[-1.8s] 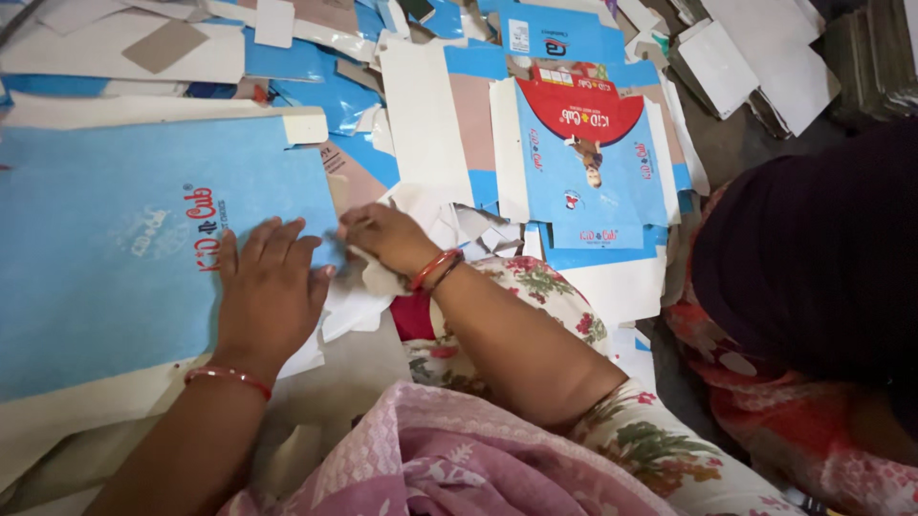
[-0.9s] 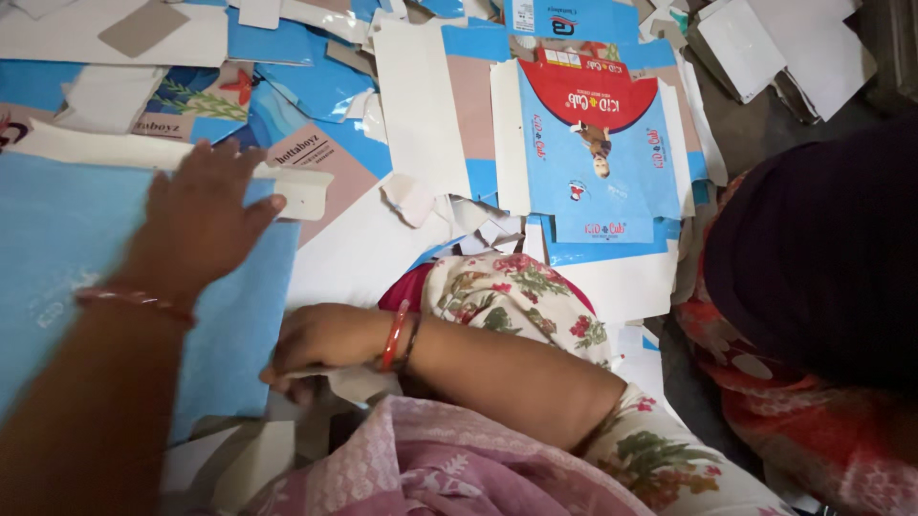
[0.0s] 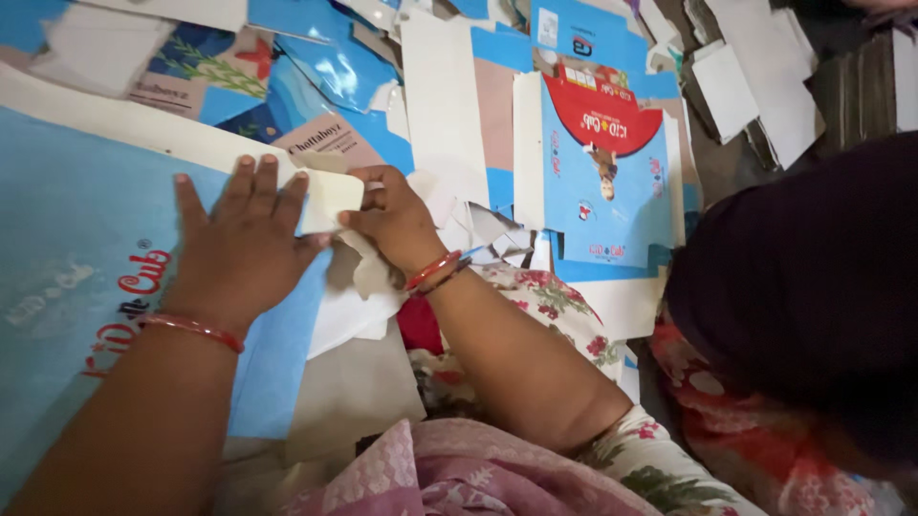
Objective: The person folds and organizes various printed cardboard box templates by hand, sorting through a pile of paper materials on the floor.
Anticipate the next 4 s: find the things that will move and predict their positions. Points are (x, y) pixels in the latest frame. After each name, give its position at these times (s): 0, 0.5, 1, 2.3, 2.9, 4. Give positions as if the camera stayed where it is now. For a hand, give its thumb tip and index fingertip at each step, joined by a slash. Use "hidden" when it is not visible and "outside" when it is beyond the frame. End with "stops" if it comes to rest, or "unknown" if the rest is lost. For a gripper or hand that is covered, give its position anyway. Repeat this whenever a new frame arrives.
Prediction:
light blue Kid Cub box template: (122, 287) (91, 305) (70, 299) (87, 314) (92, 305) (92, 304)
bunch of torn cardboard scraps: (366, 265) (364, 280) (372, 295) (367, 307) (370, 305) hidden
small cream cardboard flap: (333, 201) (337, 202) (326, 229) (336, 227) (337, 230) (319, 241)
left hand: (322, 238)/(295, 176) (301, 192)/(302, 172) (303, 210)/(311, 214) (302, 215)/(310, 193) (299, 225)/(305, 212) (294, 236)/(301, 232)
right hand: (342, 217)/(356, 178) (353, 225)/(368, 190) (320, 242)/(344, 222) (330, 234)/(342, 226) (331, 241)/(333, 224) (332, 247)/(313, 234)

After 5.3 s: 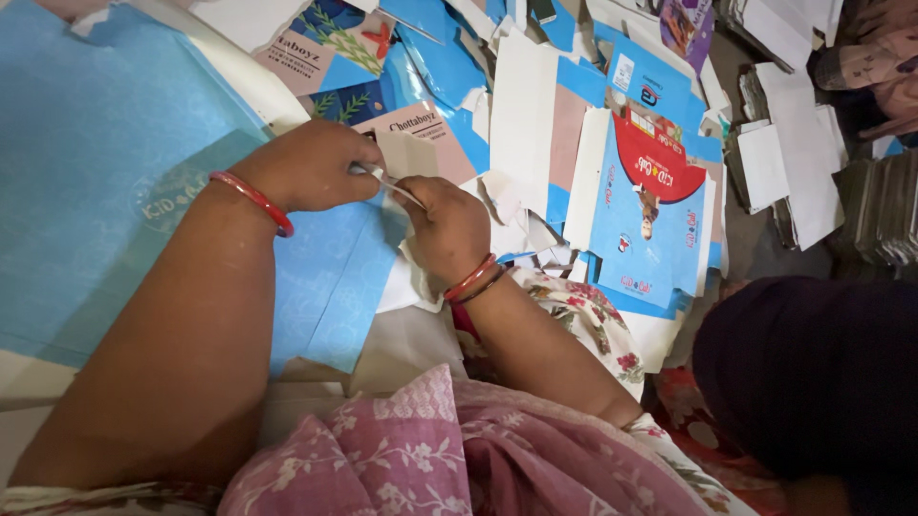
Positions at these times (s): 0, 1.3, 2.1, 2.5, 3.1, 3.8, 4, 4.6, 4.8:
light blue Kid Cub box template: (172, 198) (169, 197) (164, 198) (160, 198) (156, 195) (145, 176) (112, 164) (103, 155) (114, 151)
bunch of torn cardboard scraps: (419, 272) (410, 259) (424, 250) (418, 253) (419, 254) (401, 252) (424, 306) (361, 181) (361, 181)
small cream cardboard flap: (397, 189) (386, 194) (415, 175) (402, 177) (404, 167) (390, 158) (407, 195) (548, 55) (548, 55)
left hand: (370, 188)/(374, 170) (363, 183)/(372, 164) (369, 176)/(390, 136) (365, 205)/(363, 168) (365, 185)/(368, 157) (343, 150)/(350, 143) (326, 129)/(339, 116) (338, 127)/(308, 46) (329, 105)/(299, 40)
right hand: (400, 197)/(399, 186) (414, 212)/(388, 183) (420, 182)/(421, 181) (402, 190)/(396, 179) (386, 184)/(394, 209) (378, 168)/(390, 201) (417, 216)/(426, 256) (434, 127)/(434, 118) (397, 162)/(394, 136)

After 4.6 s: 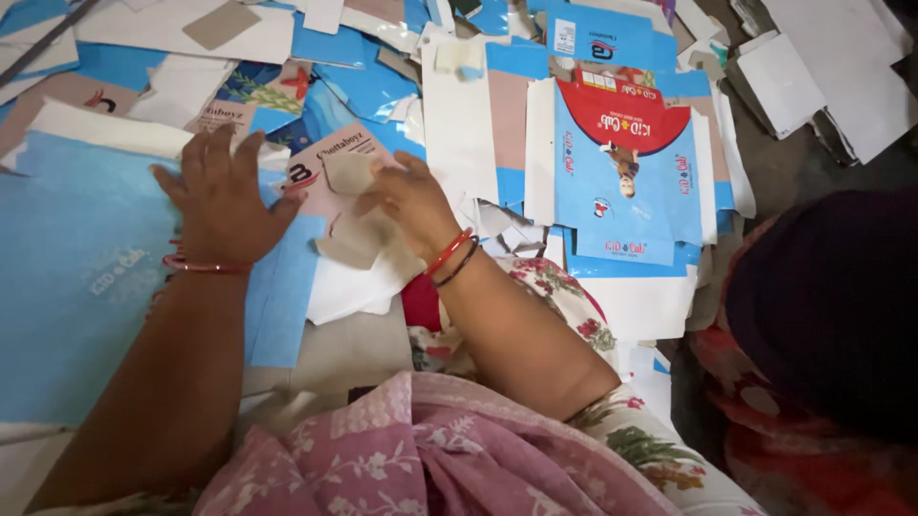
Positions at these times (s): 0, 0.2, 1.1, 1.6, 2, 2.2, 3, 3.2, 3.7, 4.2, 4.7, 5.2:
light blue Kid Cub box template: (122, 272) (130, 267) (161, 184) (290, 184) (312, 180) (357, 136) (616, 190) (625, 185) (598, 181) stops
left hand: (297, 195)/(251, 138) (283, 180)/(241, 137) (264, 214)/(214, 140) (310, 237)/(261, 196) (317, 230)/(274, 197) (295, 203)/(261, 184) (286, 224)/(263, 210) (284, 226)/(260, 213) (289, 209)/(264, 197) (352, 246)/(342, 205) (359, 264)/(354, 209) (366, 278)/(366, 205)
right hand: (380, 170)/(382, 161) (356, 210)/(349, 188) (345, 242)/(333, 199) (420, 201)/(418, 183) (455, 205)/(480, 167) (501, 174)/(509, 151) (622, 275)/(629, 287) (618, 272)/(620, 283) (610, 277)/(605, 281) (603, 273)/(617, 267) (606, 300)/(613, 286) (602, 309)/(609, 298)

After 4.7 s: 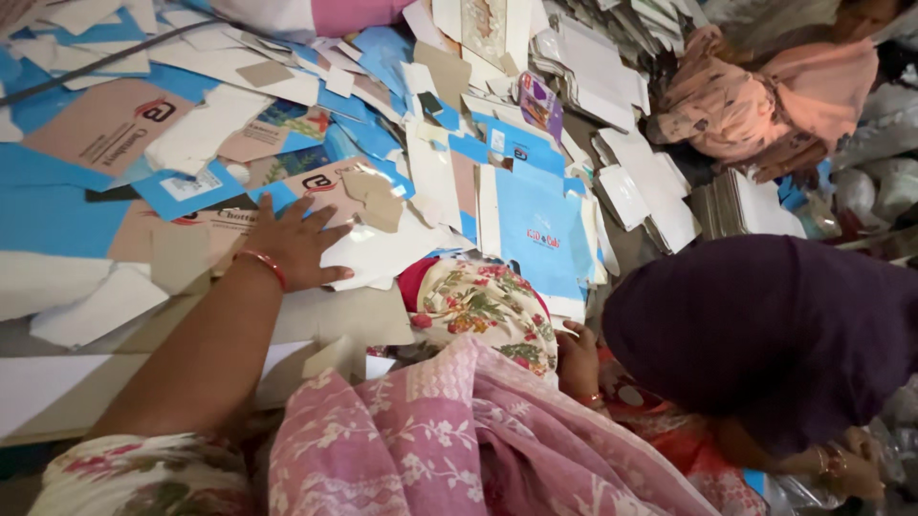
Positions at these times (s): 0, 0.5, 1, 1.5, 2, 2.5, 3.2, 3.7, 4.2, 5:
ocean-print Chottaboyz box template: (294, 165) (294, 165) (294, 165) (294, 165) (294, 165) (347, 140) (369, 155) (383, 157) (393, 164) (388, 179)
left hand: (348, 277)/(344, 226) (353, 291)/(359, 222) (376, 270)/(385, 221) (374, 260)/(394, 223) (383, 239)/(398, 210) (387, 235)/(401, 210) (371, 246)/(381, 222) (367, 257)/(386, 242) (355, 252)/(384, 242) (345, 266)/(353, 229)
right hand: (560, 334)/(564, 323) (557, 341)/(562, 333) (545, 325)/(550, 320) (518, 298)/(520, 292) (504, 237)/(489, 241) (464, 194)/(472, 177) (482, 210)/(493, 199) (499, 239)/(507, 233) (497, 260)/(501, 243) (419, 313)/(409, 284)

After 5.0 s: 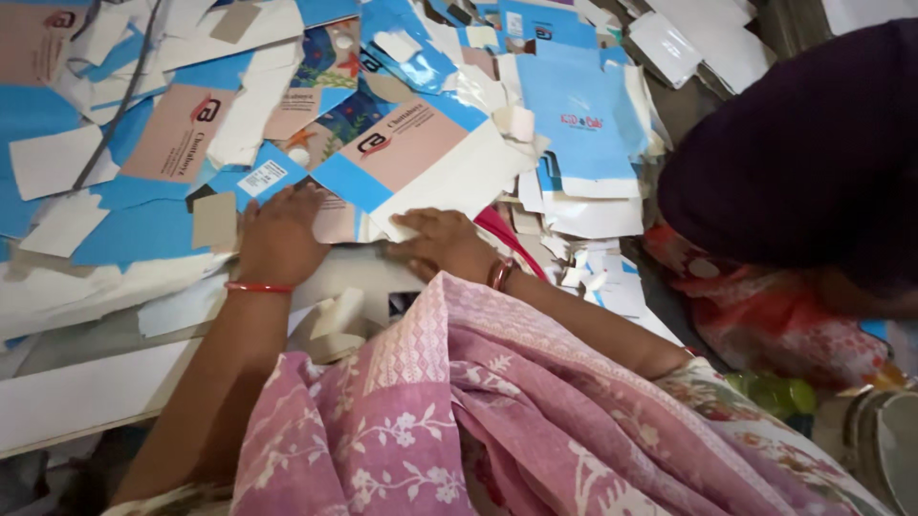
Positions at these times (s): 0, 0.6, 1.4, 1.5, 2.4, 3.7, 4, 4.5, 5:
ocean-print Chottaboyz box template: (337, 126) (343, 144) (307, 150) (297, 151) (256, 136) (199, 134) (275, 187) (278, 192) (308, 177)
left hand: (329, 236)/(322, 194) (306, 244)/(326, 222) (309, 283)/(302, 240) (316, 241)/(301, 217) (258, 225)/(251, 182) (268, 277)/(257, 273) (359, 304)/(330, 270) (340, 267)/(340, 228) (148, 178)/(134, 178)
right hand: (421, 261)/(397, 236) (421, 250)/(417, 224) (436, 239)/(415, 217) (433, 237)/(416, 216) (461, 243)/(445, 194) (554, 145)/(528, 140) (543, 163)/(548, 131) (528, 213)/(520, 166) (540, 222)/(539, 184)

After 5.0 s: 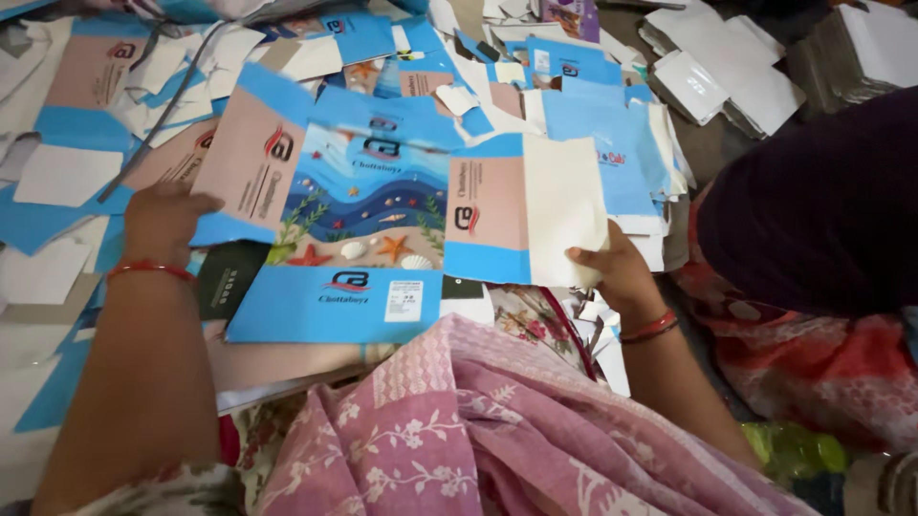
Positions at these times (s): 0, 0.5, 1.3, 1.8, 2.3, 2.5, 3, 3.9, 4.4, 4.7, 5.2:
ocean-print Chottaboyz box template: (361, 201) (376, 211) (381, 216) (361, 251) (341, 240) (339, 250) (343, 249) (343, 247) (330, 249) (347, 266) (348, 249)
left hand: (222, 198)/(209, 199) (181, 205)/(205, 228) (222, 180)/(240, 165) (102, 278)/(63, 268) unknown
right hand: (569, 252)/(569, 217) (573, 257)/(577, 218) (580, 261)/(581, 223) (571, 255)/(573, 234) (560, 239)/(577, 223) (575, 237)/(581, 233) (577, 215)/(585, 213) (383, 86)/(396, 84) (361, 110)/(350, 136) (356, 264)/(327, 205) (370, 134)/(371, 90)

